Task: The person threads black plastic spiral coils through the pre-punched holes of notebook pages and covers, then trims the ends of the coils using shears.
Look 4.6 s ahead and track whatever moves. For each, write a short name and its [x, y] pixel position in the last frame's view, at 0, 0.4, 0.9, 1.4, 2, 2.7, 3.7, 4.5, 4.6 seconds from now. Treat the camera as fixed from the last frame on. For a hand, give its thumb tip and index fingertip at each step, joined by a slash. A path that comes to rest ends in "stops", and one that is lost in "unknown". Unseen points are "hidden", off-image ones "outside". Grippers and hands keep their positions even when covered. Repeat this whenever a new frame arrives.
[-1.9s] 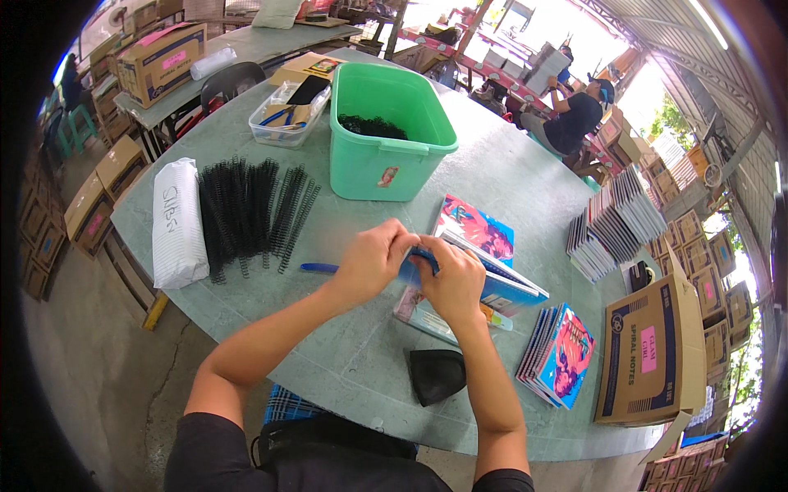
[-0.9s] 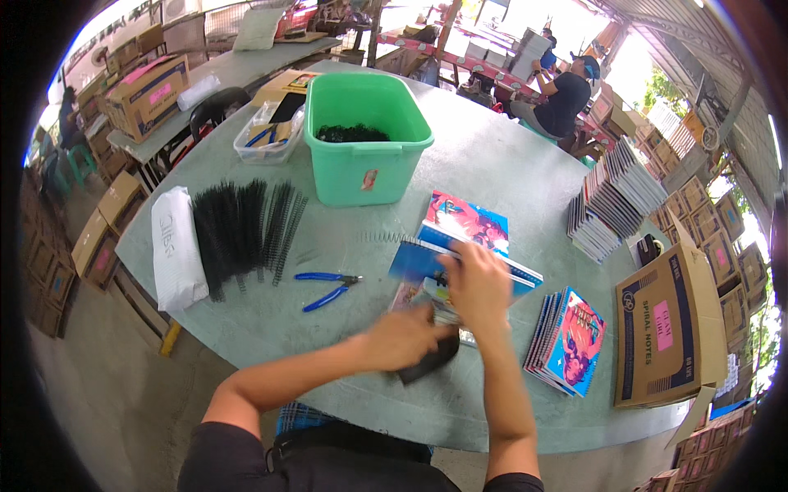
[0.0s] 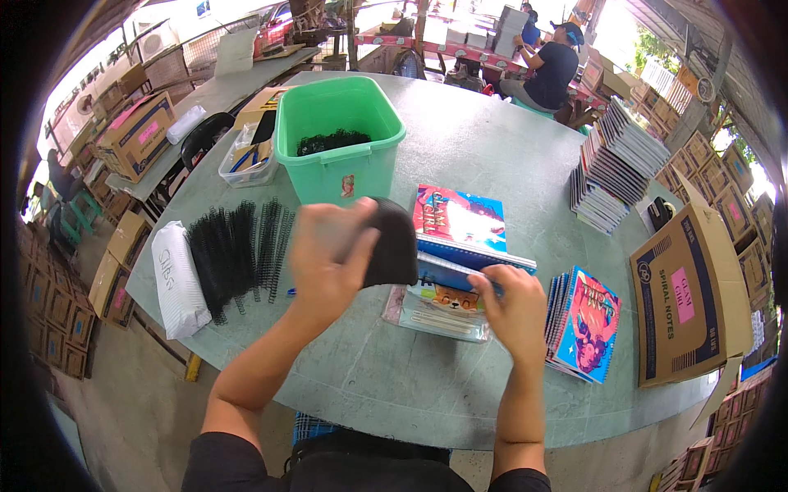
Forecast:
black rubber pad: [387, 244] [403, 298] [420, 320] [453, 233] [438, 273] [477, 287] [446, 362] stops
blue-handled shears: [293, 293] [293, 293] [293, 293] [293, 293] [293, 293] [293, 293] [293, 293] [327, 298] [324, 297]
blue and pink notebook: [456, 277] [452, 272] [446, 271] [452, 270] [460, 272] [437, 261] [418, 264] [439, 276] [445, 273]
black spiral coil: [420, 250] [446, 255] [430, 253] [482, 263] [475, 262] [428, 234] [415, 254] [439, 264] [442, 255]
left hand: [380, 255]/[387, 229] [403, 265]/[411, 244] [415, 278]/[428, 260] [413, 226]/[423, 193] [427, 249]/[436, 228] [475, 266]/[491, 247] [498, 287]/[497, 277] [318, 314]/[320, 284] [322, 309]/[324, 282]
right hand: [471, 278]/[479, 276] [487, 264]/[490, 265] [482, 264]/[482, 263] [479, 265]/[480, 264] [487, 261]/[481, 262] [510, 258]/[488, 259] [476, 286]/[473, 283] [398, 265]/[397, 250] [375, 251]/[373, 236]

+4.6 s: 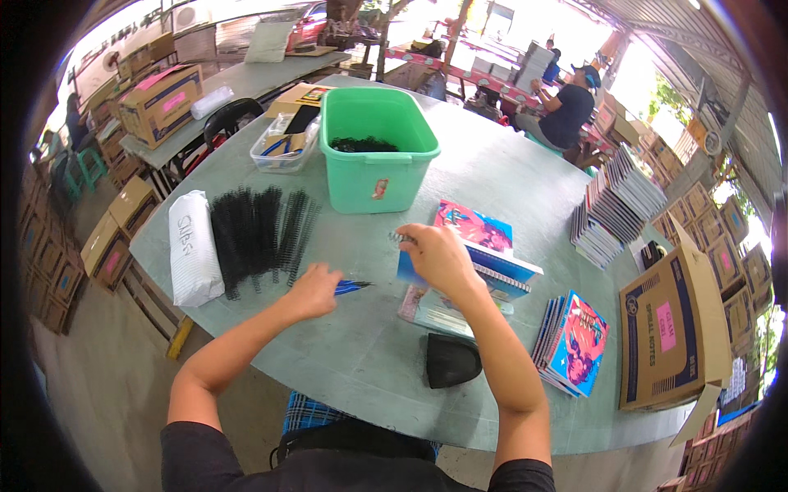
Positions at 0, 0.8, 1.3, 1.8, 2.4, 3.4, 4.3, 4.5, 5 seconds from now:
blue-handled shears: [346, 288] [373, 271] [364, 253] [369, 275] [384, 276] [330, 267] stops
blue and pink notebook: [467, 277] [432, 275] [445, 261] [515, 277] [592, 353] [579, 343] stops
blue and pink notebook: [489, 262] [489, 262] [489, 262] [489, 262] [489, 262] [470, 270] [476, 269] [474, 266] [478, 272]
black spiral coil: [465, 261] [424, 243] [455, 241] [525, 253] [571, 343] [560, 330] stops
black spiral coil: hidden hidden hidden hidden hidden [295, 216] [335, 319] [393, 246] [410, 246]
left hand: [339, 300]/[344, 276] [392, 267]/[398, 281] [386, 278]/[385, 262] [350, 289]/[349, 262] [351, 290]/[349, 263] [303, 243]/[298, 238] [390, 298]/[402, 267] [395, 252]/[395, 244] [410, 249]/[403, 241]
right hand: [408, 249]/[406, 236] [418, 246]/[418, 232] [435, 172]/[449, 136] [566, 301]/[567, 284] [572, 333]/[580, 336] [430, 242]/[435, 228] [410, 260]/[422, 243] [411, 256]/[426, 248] [417, 252]/[420, 243]

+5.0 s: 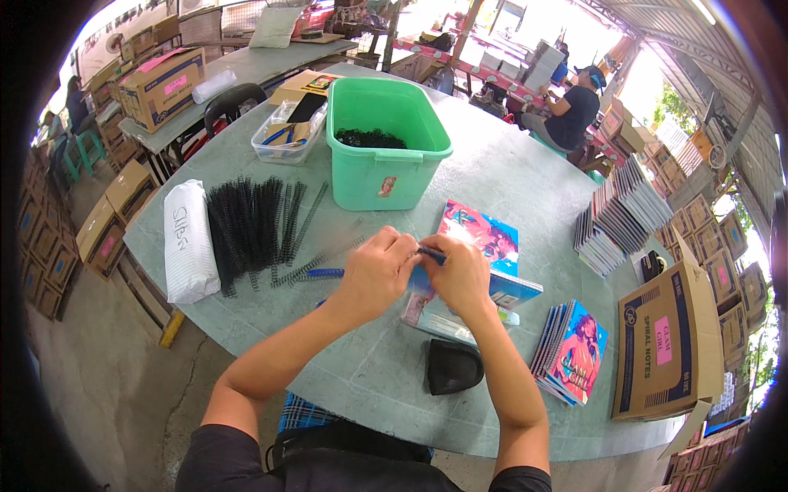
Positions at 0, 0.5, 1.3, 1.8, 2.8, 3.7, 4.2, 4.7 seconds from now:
black rubber pad: [454, 367] [454, 367] [454, 367] [454, 375] [416, 295] [435, 234] [443, 240] [466, 260]
blue and pink notebook: [491, 284] [484, 285] [480, 279] [481, 279] [464, 284] [476, 280] [473, 282] [495, 288]
black spiral coil: [419, 251] [415, 248] [401, 244] [387, 239] [444, 262] [477, 260] [489, 268] [504, 275]
left hand: [419, 254]/[411, 244] [416, 247]/[412, 239] [401, 248]/[396, 237] [463, 371]/[466, 340] [406, 258]/[413, 242] [435, 235]/[444, 211] [456, 243]/[464, 226] [468, 258]/[477, 240]
right hand: [424, 256]/[427, 246] [435, 256]/[426, 244] [430, 251]/[431, 236] [422, 254]/[421, 229] [467, 277]/[465, 269] [504, 285]/[503, 277] [497, 290]/[498, 279] [528, 283]/[499, 276]

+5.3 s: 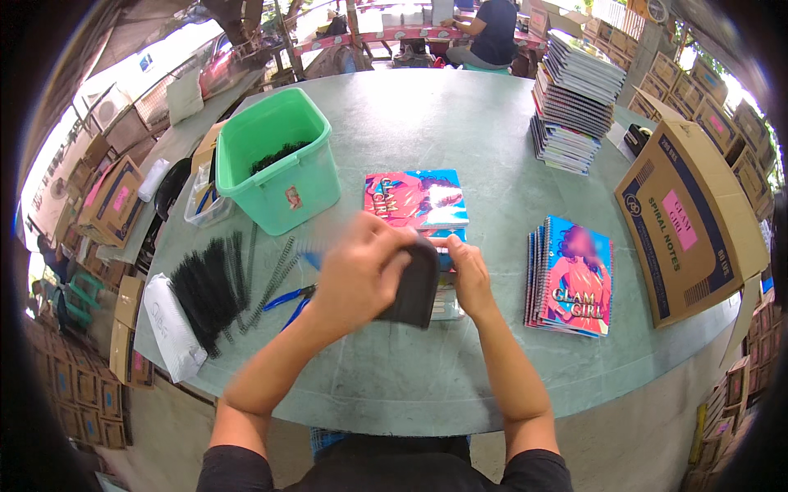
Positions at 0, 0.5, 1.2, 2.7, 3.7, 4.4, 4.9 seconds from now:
black rubber pad: [411, 283] [424, 357] [403, 359] stops
blue-handled shears: [293, 301] [293, 301] [293, 301] [307, 305] [299, 277] [311, 292] [332, 301]
blue and pink notebook: [412, 247] [381, 257] [401, 257] [381, 246] [377, 259] [553, 176] [583, 274]
black spiral coil: [389, 244] [372, 248] [376, 247] [354, 233] [393, 251] [603, 158] [553, 276]
left hand: [389, 241]/[396, 217] [420, 334]/[424, 315] [407, 259]/[396, 237] [312, 319]/[311, 300] [310, 282]/[319, 285] [320, 302]/[312, 284] [334, 313]/[323, 289]
right hand: [455, 235]/[419, 244] [415, 269]/[414, 252] [429, 259]/[425, 239] [385, 244]/[381, 216] [324, 252]/[326, 235] [567, 188]/[575, 172] [612, 295]/[613, 278]

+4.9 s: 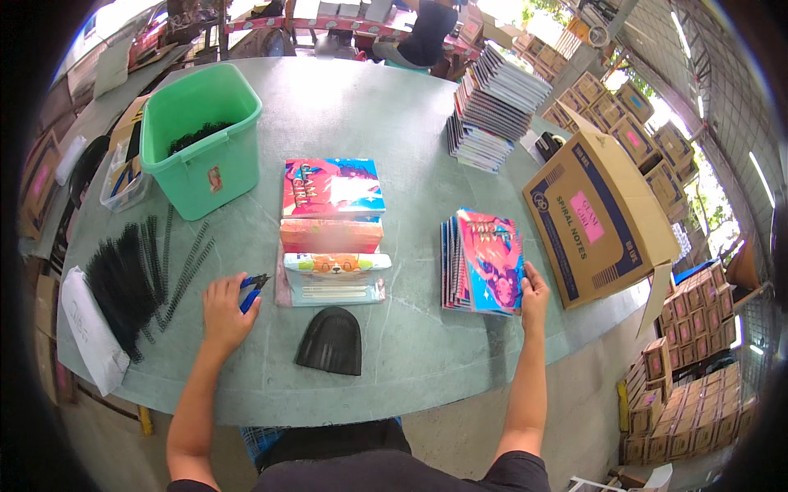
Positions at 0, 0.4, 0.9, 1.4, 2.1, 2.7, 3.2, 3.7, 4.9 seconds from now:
blue-handled shears: [252, 289] [251, 287] [253, 286] [248, 286] [215, 294] stops
blue and pink notebook: hidden hidden hidden hidden [328, 94] [358, 234] [359, 235] [360, 221] [358, 241]
bundle of punched pages and covers: [332, 187] [332, 187] [332, 187] [328, 186] [342, 96] [357, 221] [354, 216] [288, 213] [350, 212]
left hand: [255, 303]/[242, 277] [257, 301]/[239, 278] [267, 303]/[248, 279] [266, 301]/[247, 278] [267, 201]/[262, 180] [295, 255]/[290, 227] [287, 232]/[281, 209] [289, 236]/[280, 217] [289, 250]/[280, 219]
right hand: [522, 278]/[522, 263] [509, 244]/[507, 231] [308, 224]/[289, 204] [318, 209]/[298, 202] [411, 86]/[425, 58] [425, 231]/[417, 228] [421, 233]/[437, 217] [443, 241]/[453, 228] [455, 235]/[462, 231]

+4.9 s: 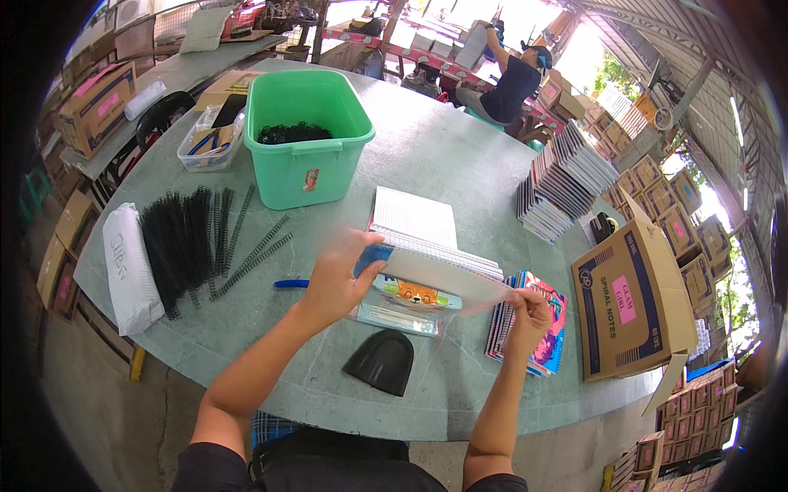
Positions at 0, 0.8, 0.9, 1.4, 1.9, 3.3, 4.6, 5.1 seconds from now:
black rubber pad: [382, 362] [382, 362] [382, 362] [382, 362] [382, 362] [382, 362] [382, 362] [324, 244]
blue and pink notebook: [436, 278] [424, 270] [425, 268] [413, 272] [418, 266] [435, 270] [424, 266] [404, 269]
bundle of punched pages and covers: [437, 251] [430, 249] [434, 247] [419, 251] [452, 255] [430, 252] stops
loose pink and blue cover: hidden [403, 200] [407, 220] [400, 220] stops
black spiral coil: [252, 264] [252, 264] [252, 264] [252, 264] [245, 240] [350, 247] [345, 244] [373, 251]
left hand: [379, 268]/[381, 240] [386, 182]/[382, 171] [379, 204]/[372, 192] [327, 233]/[331, 237] [239, 273]/[231, 266] [352, 254]/[346, 243] [343, 246]/[335, 235] [338, 266]/[338, 239]
right hand: [517, 294]/[523, 292] [495, 258]/[509, 245] [497, 266]/[495, 260] [484, 258]/[479, 255] [393, 245]/[399, 221] [363, 257]/[367, 243] [360, 250]/[368, 240] [401, 261]/[406, 256]

